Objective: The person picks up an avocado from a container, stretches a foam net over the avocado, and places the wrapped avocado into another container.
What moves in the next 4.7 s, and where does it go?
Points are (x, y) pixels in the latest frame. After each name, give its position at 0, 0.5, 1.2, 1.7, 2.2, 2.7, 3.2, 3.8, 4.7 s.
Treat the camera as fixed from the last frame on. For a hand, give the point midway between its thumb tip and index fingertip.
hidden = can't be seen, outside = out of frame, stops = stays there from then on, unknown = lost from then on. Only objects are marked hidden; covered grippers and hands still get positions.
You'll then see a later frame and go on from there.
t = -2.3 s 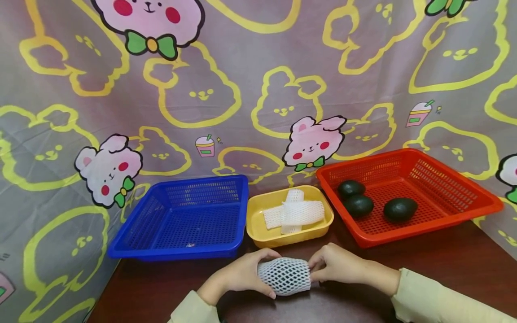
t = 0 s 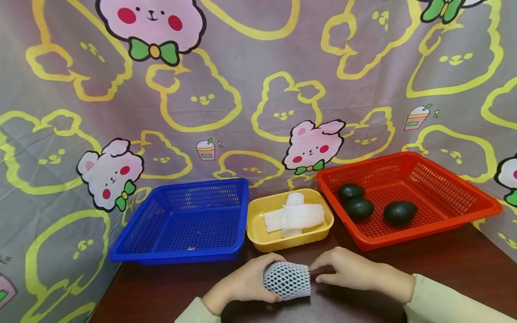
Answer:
avocado wrapped in white foam net: (286, 281) (284, 276) (279, 275) (272, 271) (276, 265) (270, 257) (251, 241) (222, 222) (218, 224)
left hand: (284, 283) (282, 278) (278, 275) (271, 271) (273, 265) (266, 258) (247, 242) (218, 223) (213, 228)
right hand: (312, 279) (319, 274) (326, 262) (335, 249) (347, 233) (361, 219) (369, 210) (373, 207) (375, 206)

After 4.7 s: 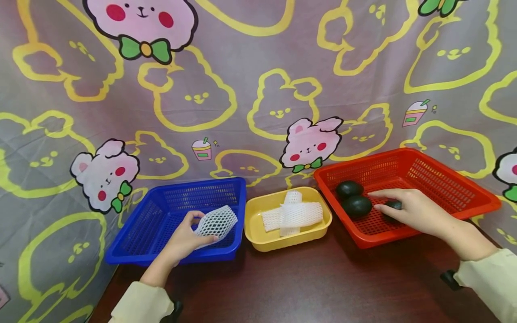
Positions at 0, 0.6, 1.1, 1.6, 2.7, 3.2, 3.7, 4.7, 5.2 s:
avocado wrapped in white foam net: (215, 224) (212, 229) (215, 236) (214, 239) (213, 234) (209, 235) (192, 247) stops
left hand: (210, 229) (208, 235) (210, 239) (210, 241) (207, 240) (206, 239) (215, 234) (224, 223) (232, 219)
right hand: (373, 204) (374, 199) (378, 196) (387, 198) (397, 210) (392, 212) (385, 215) (384, 217) (379, 210)

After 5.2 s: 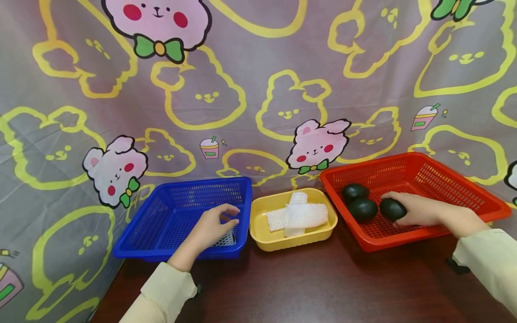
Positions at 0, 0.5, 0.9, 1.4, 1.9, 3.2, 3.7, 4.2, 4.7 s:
dark green avocado: (393, 209) (385, 204) (376, 208) (363, 215) (353, 230) (329, 271) (319, 279) (317, 280) (314, 275)
left hand: (238, 217) (249, 217) (256, 216) (271, 212) (283, 211) (291, 212) stops
right hand: (385, 214) (377, 209) (368, 213) (356, 220) (344, 233) (323, 275) (314, 281) (311, 283) (308, 276)

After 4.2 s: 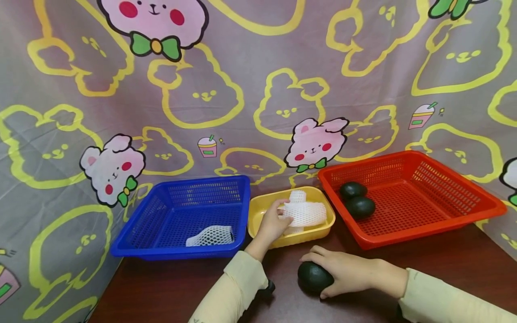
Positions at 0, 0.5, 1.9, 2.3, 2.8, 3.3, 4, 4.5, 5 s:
white foam net sleeve: (305, 214) (305, 214) (298, 210) (295, 210) (291, 211) (290, 218) (290, 222) (290, 233) (286, 254)
left hand: (291, 212) (291, 212) (285, 207) (282, 206) (277, 209) (272, 215) (270, 224) (277, 235) (289, 236)
right hand: (309, 281) (306, 274) (312, 265) (314, 248) (323, 225) (323, 215) (319, 218) (315, 225) (306, 237)

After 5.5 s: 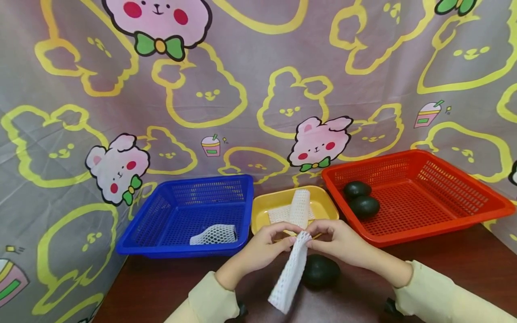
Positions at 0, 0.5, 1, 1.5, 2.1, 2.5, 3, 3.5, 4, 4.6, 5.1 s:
left hand: (299, 237) (291, 241) (286, 255) (297, 269) (292, 276) (279, 275) (279, 273) (281, 275) (286, 274) (274, 272) (286, 263)
right hand: (303, 244) (304, 255) (311, 263) (306, 267) (311, 277) (311, 275) (308, 278) (304, 278) (304, 280) (307, 277) (306, 268)

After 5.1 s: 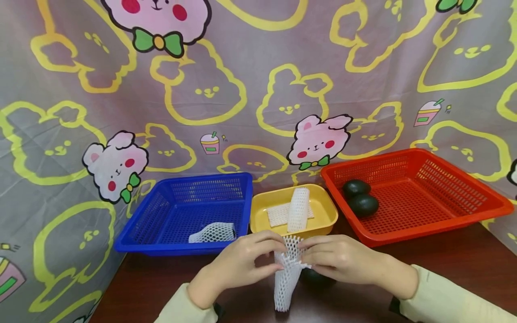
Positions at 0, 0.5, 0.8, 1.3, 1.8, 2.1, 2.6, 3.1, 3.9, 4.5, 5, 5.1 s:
dark green avocado: (316, 277) (316, 277) (316, 277) (316, 277) (316, 277) (316, 277) (316, 277) (316, 277) (315, 270) (315, 269) (311, 266) (311, 266)
white foam net sleeve: (288, 273) (283, 259) (282, 255) (277, 253) (269, 252) (266, 257) (268, 264) (270, 269) (269, 270) (272, 271) (275, 270) (277, 270)
left hand: (285, 262) (291, 244) (296, 251) (289, 250) (278, 254) (274, 260) (275, 270) (273, 276) (274, 277) (278, 274) (280, 275) (282, 275)
right hand: (305, 267) (303, 258) (301, 256) (297, 260) (303, 254) (308, 256) (316, 264) (319, 266) (313, 268) (312, 269) (309, 265) (308, 266)

